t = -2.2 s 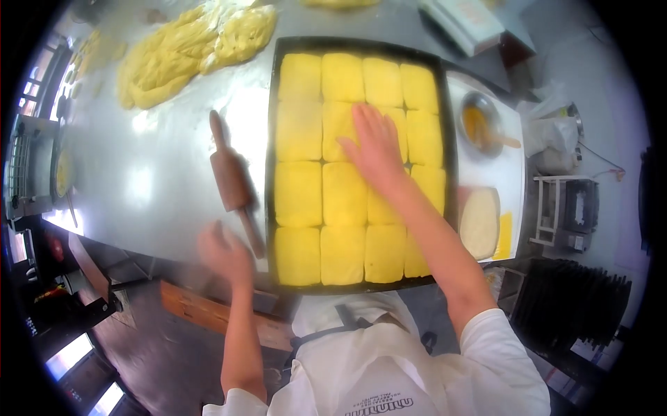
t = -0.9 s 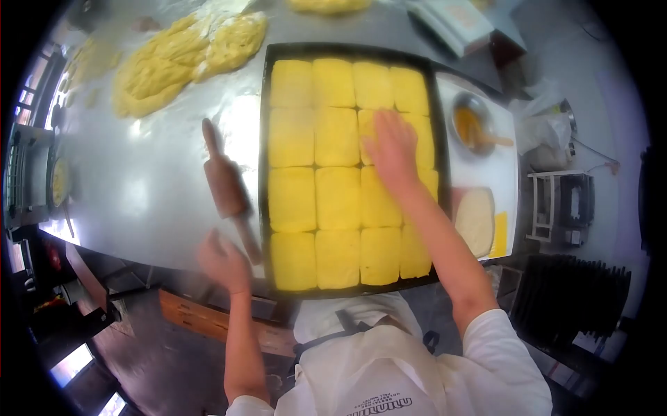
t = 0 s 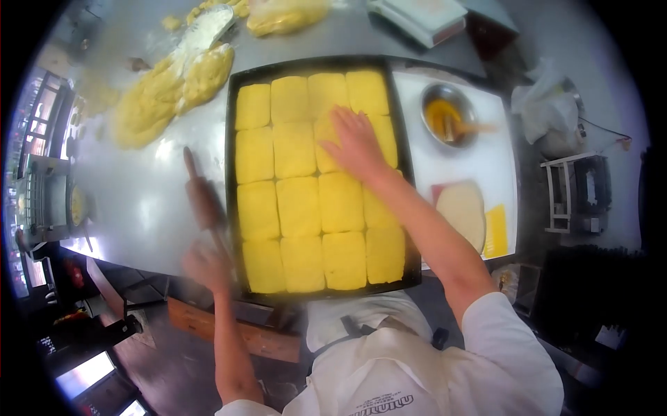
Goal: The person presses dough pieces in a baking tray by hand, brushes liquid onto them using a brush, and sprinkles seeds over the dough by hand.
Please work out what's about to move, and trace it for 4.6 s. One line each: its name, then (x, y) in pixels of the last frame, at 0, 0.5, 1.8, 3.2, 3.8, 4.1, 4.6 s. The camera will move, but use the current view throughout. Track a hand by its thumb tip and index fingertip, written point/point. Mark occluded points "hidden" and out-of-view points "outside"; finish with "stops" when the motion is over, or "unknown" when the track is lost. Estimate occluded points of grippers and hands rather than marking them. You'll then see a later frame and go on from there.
wooden-handled pastry brush: (467, 129) (467, 129) (470, 115) (275, 251) (240, 227) (247, 268) (238, 201)
left hand: (202, 248)/(196, 242) (204, 254)/(193, 247) (201, 251)/(192, 249) (195, 252)/(187, 248) (183, 248)/(171, 242) stops
right hand: (324, 141)/(333, 114) (498, 147)/(501, 142) (479, 113)/(477, 111) (267, 239)/(271, 237) (248, 239)/(232, 237) (244, 282)/(236, 276) (239, 207)/(229, 203)

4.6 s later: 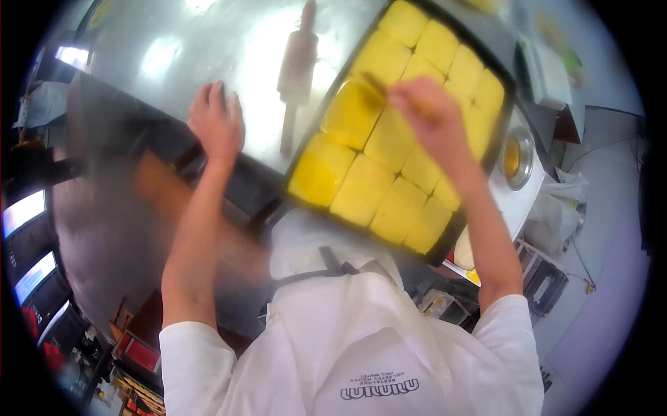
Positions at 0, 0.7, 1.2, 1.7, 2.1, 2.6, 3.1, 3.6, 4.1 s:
wooden-handled pastry brush: (394, 97) (375, 137) (347, 164) (342, 164) (346, 149) (388, 69) (425, 33) (397, 98) (460, 8)
right hand: (396, 104)/(395, 92) (385, 121)/(382, 123) (357, 145)/(355, 145) (342, 184)/(338, 174) (350, 131)/(349, 134) (385, 84)/(384, 82) (434, 17)/(431, 22) (402, 108)/(401, 105) (457, 1)/(456, 0)

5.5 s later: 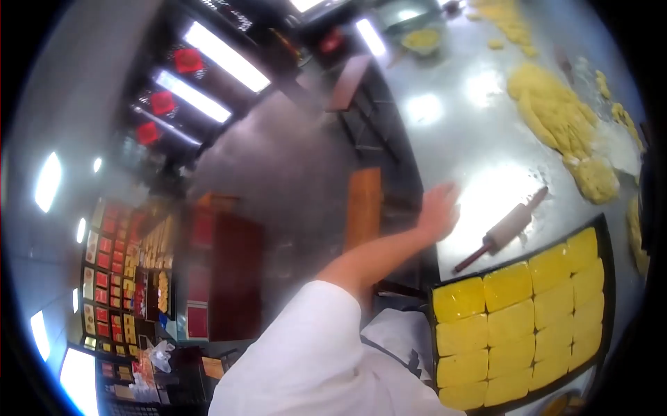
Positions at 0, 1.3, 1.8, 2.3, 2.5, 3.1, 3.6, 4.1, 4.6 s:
wooden-handled pastry brush: hidden hidden (554, 408) (556, 388) (554, 386) (551, 370) stops
left hand: (453, 207)/(456, 186) (541, 284)/(559, 264) (576, 268)/(583, 261) (575, 267)/(579, 264) (577, 266)/(583, 263) (578, 276)/(590, 259) (570, 283)/(585, 264) (570, 285)/(583, 266) (586, 272)/(595, 250)

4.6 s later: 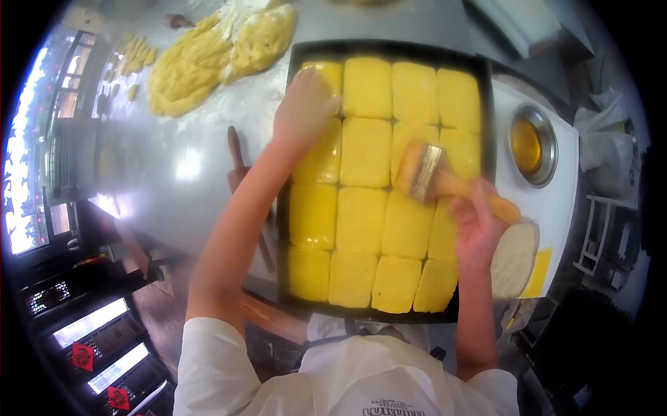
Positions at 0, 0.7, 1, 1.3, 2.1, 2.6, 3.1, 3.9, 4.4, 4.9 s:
wooden-handled pastry brush: (451, 183) (442, 203) (444, 204) (443, 202) (394, 43) (346, 218) (361, 144) (439, 183) (544, 158) (544, 154)
left hand: (339, 101)/(321, 76) (350, 80)/(335, 64) (355, 84)/(340, 65) (344, 73)/(334, 54) (210, 208)/(196, 202) (210, 209)/(195, 202) (211, 208)/(195, 201) (210, 211)/(194, 204) (223, 238)/(210, 233) (228, 235)/(209, 238)
right hand: (480, 188)/(474, 180) (470, 205)/(465, 198) (472, 208)/(467, 201) (471, 203)/(465, 195) (387, 44)/(387, 42) (355, 230)/(348, 217) (367, 156)/(363, 148) (462, 176)/(459, 163) (559, 162)/(555, 157) (552, 162)/(551, 160)

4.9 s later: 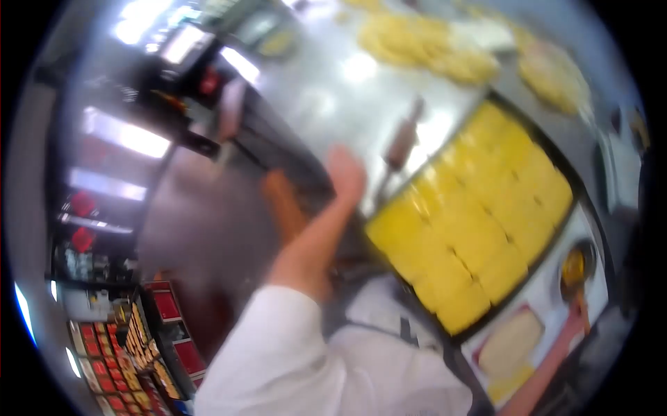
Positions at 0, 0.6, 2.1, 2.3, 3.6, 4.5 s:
wooden-handled pastry brush: (578, 293) (474, 241) (436, 276) (463, 294) (443, 336) (461, 335)
right hand: (579, 303)/(580, 302) (497, 235)/(494, 231) (453, 276)/(454, 271) (476, 294)/(477, 290) (432, 345)/(439, 340) (461, 343)/(469, 336)

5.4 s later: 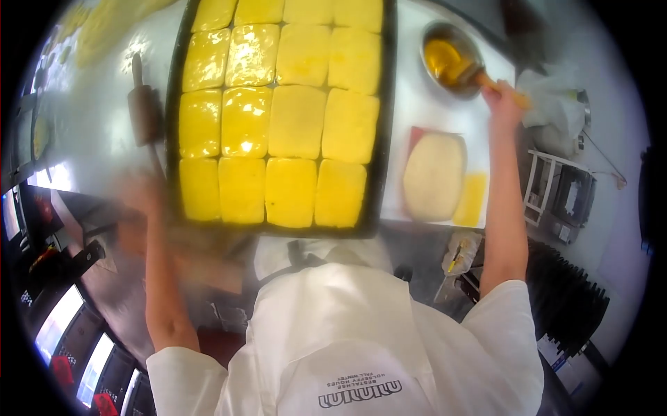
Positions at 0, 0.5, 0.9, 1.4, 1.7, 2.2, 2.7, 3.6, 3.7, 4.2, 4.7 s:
wooden-handled pastry brush: (482, 80) (421, 97) (380, 98) (310, 187) (270, 197) (356, 113) (269, 214) (278, 88) (300, 38) (286, 78) (489, 60)
right hand: (497, 79)/(495, 80) (465, 86)/(450, 81) (382, 109)/(382, 97) (319, 214)/(304, 199) (278, 219)/(266, 211) (371, 98)/(372, 94) (276, 234)/(270, 226) (266, 90)/(269, 83) (297, 17)/(304, 23) (296, 102)/(284, 90) (507, 57)/(505, 57)

